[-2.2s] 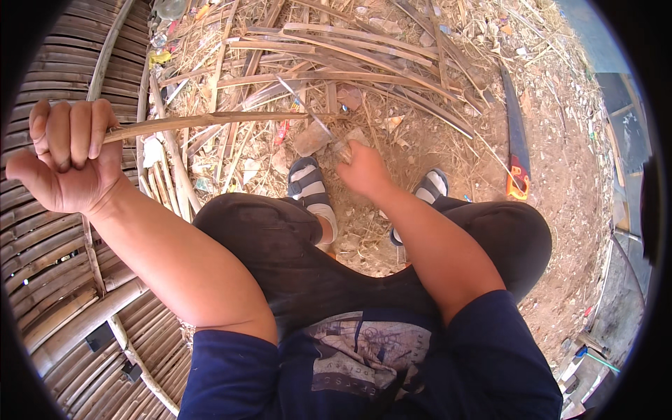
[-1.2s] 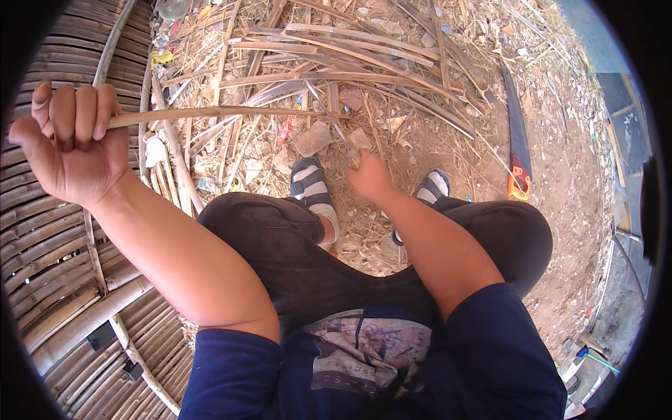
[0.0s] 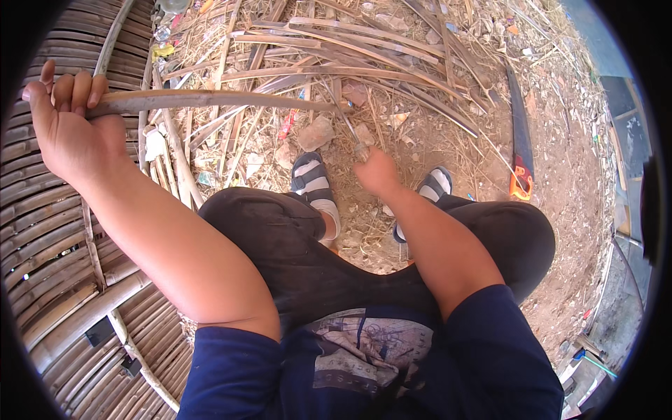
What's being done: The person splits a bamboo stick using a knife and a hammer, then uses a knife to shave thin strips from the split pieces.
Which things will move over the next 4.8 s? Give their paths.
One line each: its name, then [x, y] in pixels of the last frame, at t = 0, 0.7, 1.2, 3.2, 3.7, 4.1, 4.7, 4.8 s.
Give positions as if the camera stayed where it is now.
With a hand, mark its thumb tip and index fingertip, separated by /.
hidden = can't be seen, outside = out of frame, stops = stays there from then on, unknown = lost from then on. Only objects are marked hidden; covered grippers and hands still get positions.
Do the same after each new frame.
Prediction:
long split bamboo strip: [215, 98] [220, 91] [221, 100] [221, 85] [218, 92] [224, 36] [206, 55] [204, 57]
long knife with wooden handle: [349, 126] [363, 140] [314, 107] [304, 90] [341, 73] [381, 70] [344, 75] [337, 70]
right hand: [358, 166]/[367, 155] [358, 175]/[366, 178] [308, 159]/[314, 157] [318, 155]/[327, 142] [343, 138]/[351, 128] [368, 116]/[376, 110] [349, 133]/[360, 122] [349, 133]/[359, 121]

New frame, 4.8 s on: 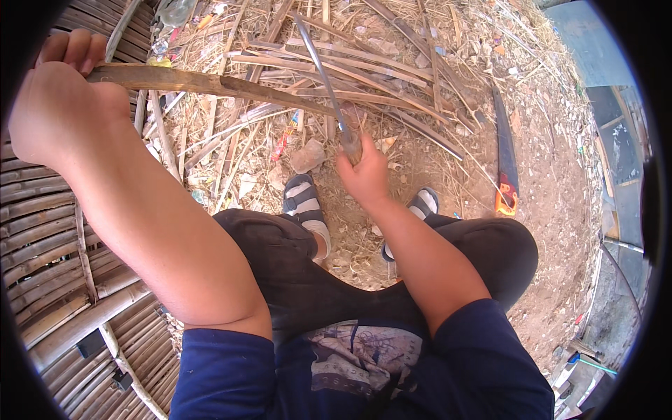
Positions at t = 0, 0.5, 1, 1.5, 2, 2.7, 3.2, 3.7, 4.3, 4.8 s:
long split bamboo strip: [218, 85] [218, 84] [211, 93] [206, 100] [222, 96] [257, 85] [244, 81] [236, 83] [229, 84] [226, 89]
long knife with wooden handle: [332, 97] [351, 96] [348, 142] [342, 143] [351, 149] [382, 88] [351, 142] [347, 110] [355, 89] [355, 126]
right hand: [342, 158]/[352, 146] [348, 156]/[356, 147] [355, 182]/[362, 175] [350, 186]/[361, 174] [364, 183]/[372, 178] [377, 132]/[383, 131] [359, 182]/[369, 174] [352, 164]/[363, 155] [355, 151]/[364, 138] [362, 167]/[365, 161]

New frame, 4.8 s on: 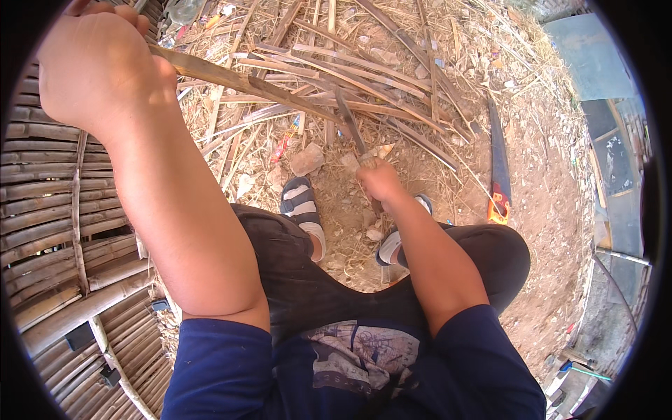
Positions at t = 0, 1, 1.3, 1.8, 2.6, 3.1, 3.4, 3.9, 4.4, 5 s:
long split bamboo strip: [246, 83] [243, 82] [231, 87] [241, 78] [241, 85] [261, 83] [262, 85] [272, 91] [289, 87] [262, 92]
long knife with wooden handle: [354, 131] [346, 137] [337, 140] [336, 87] [311, 117] [312, 118] [336, 105] [337, 123] [386, 91] [346, 90]
right hand: [360, 171]/[362, 166] [335, 158]/[338, 163] [342, 175]/[354, 170] [334, 139]/[341, 124] [339, 183]/[349, 156] [336, 182]/[344, 160] [354, 168]/[359, 151] [349, 170]/[355, 159] [370, 143]/[374, 134] [339, 164]/[347, 143]

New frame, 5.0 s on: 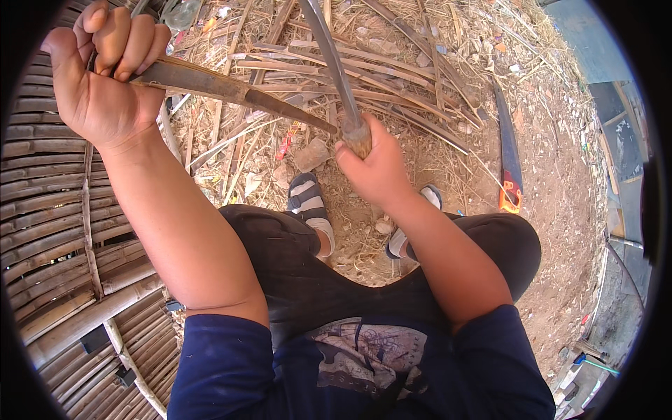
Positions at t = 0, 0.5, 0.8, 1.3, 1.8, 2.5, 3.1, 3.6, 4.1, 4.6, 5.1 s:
long knife with wooden handle: [341, 82] [330, 88] [338, 135] [336, 139] [345, 144] [344, 145] [346, 145] [351, 153] [331, 107] [310, 94] [322, 76]
right hand: [339, 158]/[347, 136] [340, 163]/[350, 146] [351, 177]/[357, 163] [348, 185]/[357, 172] [355, 183]/[365, 172] [356, 182]/[363, 173] [361, 180]/[367, 169] [365, 187]/[370, 171] [347, 154]/[350, 142] [335, 156]/[340, 130] [344, 145]/[342, 123]

